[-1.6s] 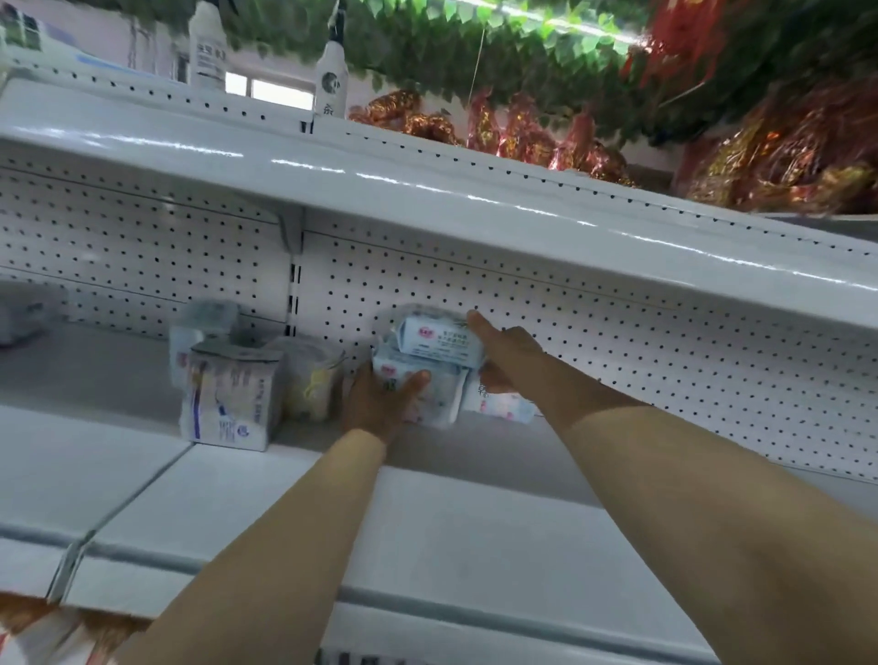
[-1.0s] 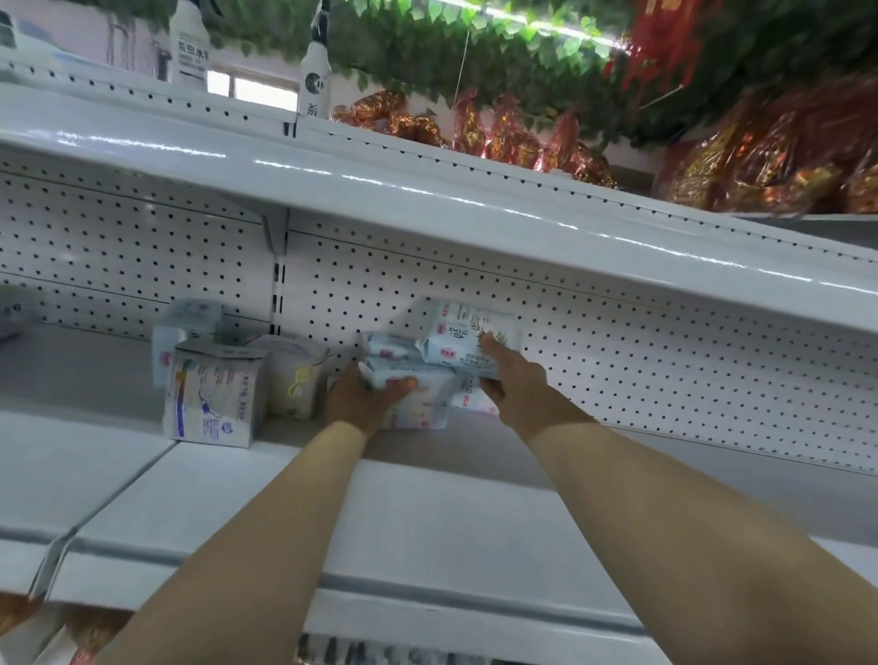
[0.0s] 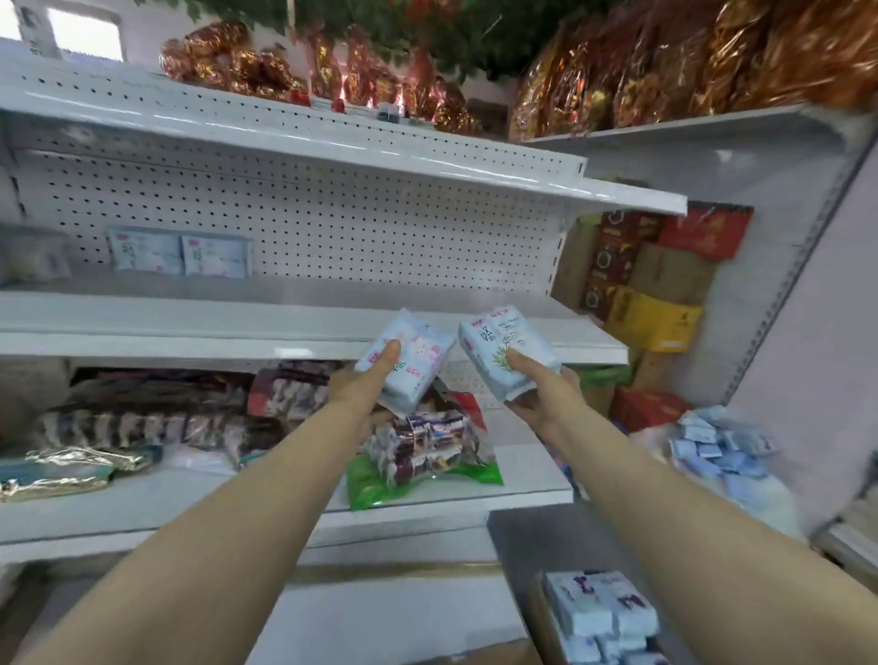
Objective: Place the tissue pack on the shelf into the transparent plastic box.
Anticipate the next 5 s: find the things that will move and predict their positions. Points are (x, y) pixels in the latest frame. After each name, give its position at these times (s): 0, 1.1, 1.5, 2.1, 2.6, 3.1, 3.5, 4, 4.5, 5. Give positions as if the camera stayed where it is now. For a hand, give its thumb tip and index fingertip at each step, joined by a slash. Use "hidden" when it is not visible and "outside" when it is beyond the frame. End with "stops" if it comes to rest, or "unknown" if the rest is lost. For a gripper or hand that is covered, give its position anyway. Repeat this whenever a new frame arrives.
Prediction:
light blue tissue pack with green leaf print: (506, 351) (567, 588) (555, 654) outside outside outside outside stops
light blue tissue pack with pink print: (406, 359) (502, 584) (486, 657) outside stops
left hand: (404, 339)/(387, 371) (511, 568)/(502, 592) (493, 636)/outside outside outside outside (488, 613)/(464, 607) (450, 502)/(425, 464) (270, 388)/(229, 339) (123, 329)/(50, 298)
right hand: (501, 358)/(518, 359) (568, 577)/(569, 602) (558, 651)/outside outside outside outside (524, 618)/(530, 612) (505, 508)/(497, 468) (347, 397)/(355, 350) (214, 326)/(237, 277)

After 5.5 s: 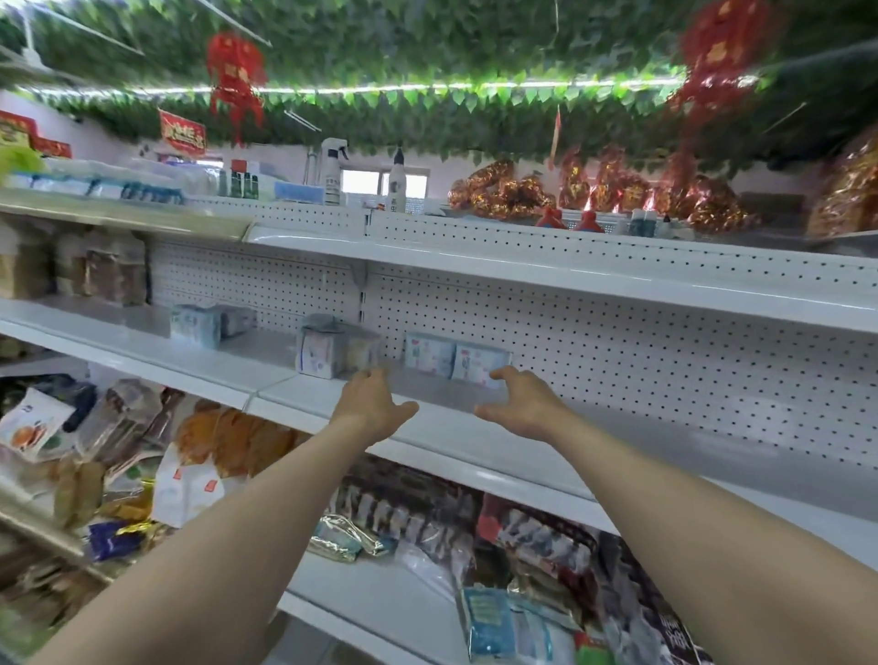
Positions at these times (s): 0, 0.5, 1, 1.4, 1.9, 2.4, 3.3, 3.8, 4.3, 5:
light blue floral tissue pack: (429, 354) (429, 354) (430, 352) (435, 356) (425, 362) (559, 475) outside outside outside outside
light blue floral tissue pack: (480, 365) (480, 365) (474, 361) (479, 368) (488, 370) (703, 503) outside outside outside outside
left hand: (416, 402)/(378, 368) (415, 365)/(397, 348) (429, 352)/(418, 333) (429, 360)/(424, 335) (428, 363)/(409, 353) (564, 462)/(535, 490) outside outside outside outside
right hand: (474, 407)/(492, 372) (452, 375)/(475, 358) (464, 362)/(489, 344) (473, 372)/(497, 354) (481, 375)/(507, 378) (708, 506)/(745, 556) outside outside outside outside

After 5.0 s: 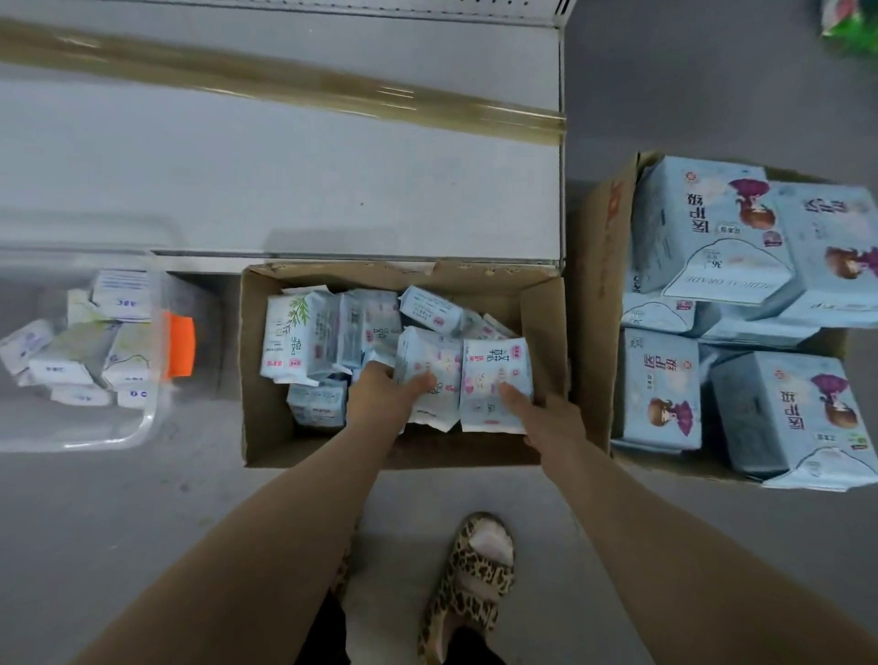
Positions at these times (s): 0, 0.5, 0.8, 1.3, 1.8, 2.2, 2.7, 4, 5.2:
light blue floral tissue pack: (428, 377) (397, 400) (389, 400) stops
light blue floral tissue pack: (495, 384) (502, 397) stops
left hand: (431, 374)/(396, 376) (405, 360)/(357, 328) (311, 253)/(267, 166) unknown
right hand: (499, 386)/(521, 398) (498, 378)/(529, 384) (432, 294)/(495, 258) unknown

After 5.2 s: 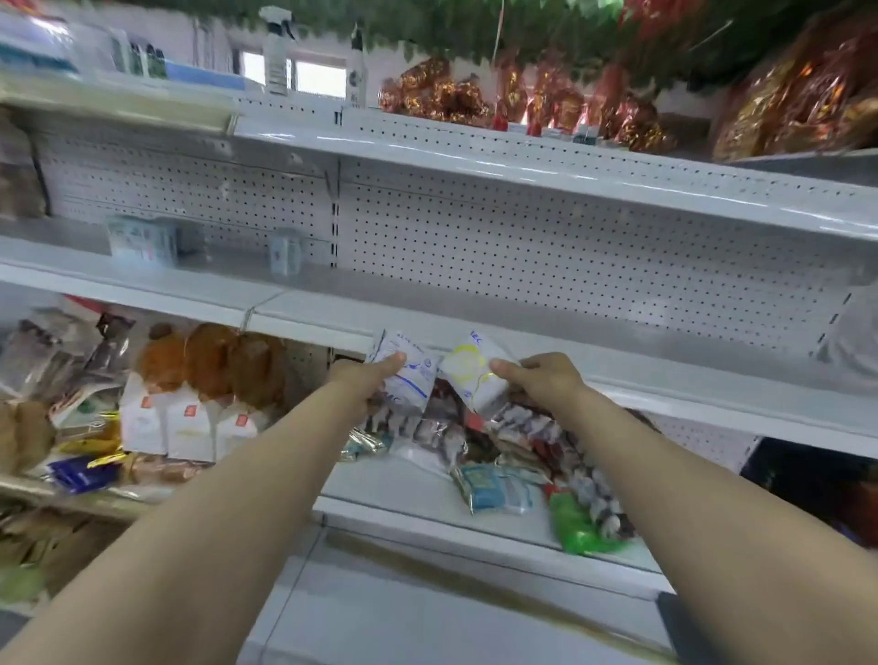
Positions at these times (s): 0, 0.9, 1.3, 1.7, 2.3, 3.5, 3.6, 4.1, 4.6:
white tissue pack with purple print: (405, 370) (434, 661) outside outside outside outside outside hidden hidden
white tissue pack with yellow print: (476, 370) outside outside outside outside outside outside hidden hidden
left hand: (410, 358)/(390, 376) (428, 653)/outside outside outside outside (391, 616)/(379, 582) (391, 586)/(380, 547) (328, 373)/(323, 332) (180, 262)/(166, 235)
right hand: (489, 366)/(507, 387) outside outside outside outside (432, 616)/(446, 590) (434, 589)/(447, 559) (403, 392)/(410, 345) (247, 271)/(284, 239)

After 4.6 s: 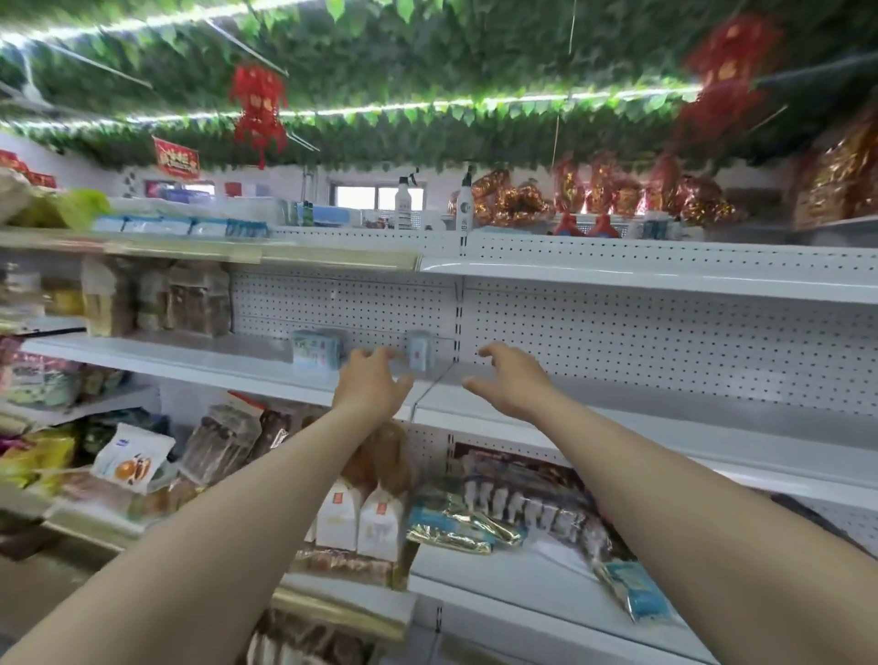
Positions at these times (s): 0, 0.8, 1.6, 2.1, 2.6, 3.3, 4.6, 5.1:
light blue tissue pack with green leaf print: (317, 348) (317, 348) (317, 348) (319, 347) (329, 349) (411, 383) outside outside
light blue tissue pack with pink dots: (418, 350) (418, 350) (418, 350) (414, 348) (409, 352) (488, 393) outside outside
left hand: (410, 373)/(393, 353) (383, 348)/(371, 330) (350, 330)/(336, 329) (342, 331)/(337, 337) (341, 351)/(337, 337) (426, 387)/(408, 378) outside outside
right hand: (463, 378)/(480, 350) (439, 357)/(453, 335) (408, 332)/(423, 323) (396, 341)/(413, 336) (400, 351)/(415, 342) (484, 387)/(514, 382) outside outside

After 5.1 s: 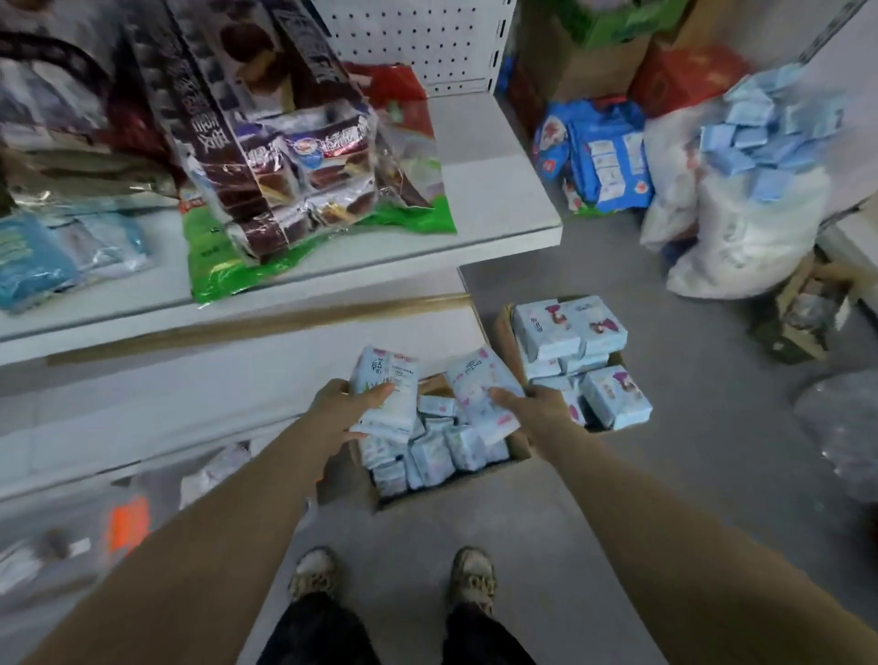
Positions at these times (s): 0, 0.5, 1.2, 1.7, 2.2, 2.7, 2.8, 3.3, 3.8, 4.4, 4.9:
light blue tissue pack with green leaf print: (386, 392) (412, 418) (422, 416) (418, 411) (422, 420) hidden hidden hidden hidden hidden hidden
light blue tissue pack with pink dots: (483, 394) (472, 417) (459, 409) (449, 406) (448, 415) hidden hidden hidden hidden hidden hidden
left hand: (394, 387)/(380, 395) (421, 416)/(408, 428) (428, 412)/(413, 427) (419, 415)/(394, 421) (395, 377)/(359, 361) outside outside unknown
right hand: (485, 393)/(501, 400) (469, 415)/(483, 415) (462, 417)/(465, 423) (464, 408)/(479, 416) (445, 372)/(455, 347) (166, 328)/(152, 228) outside unknown

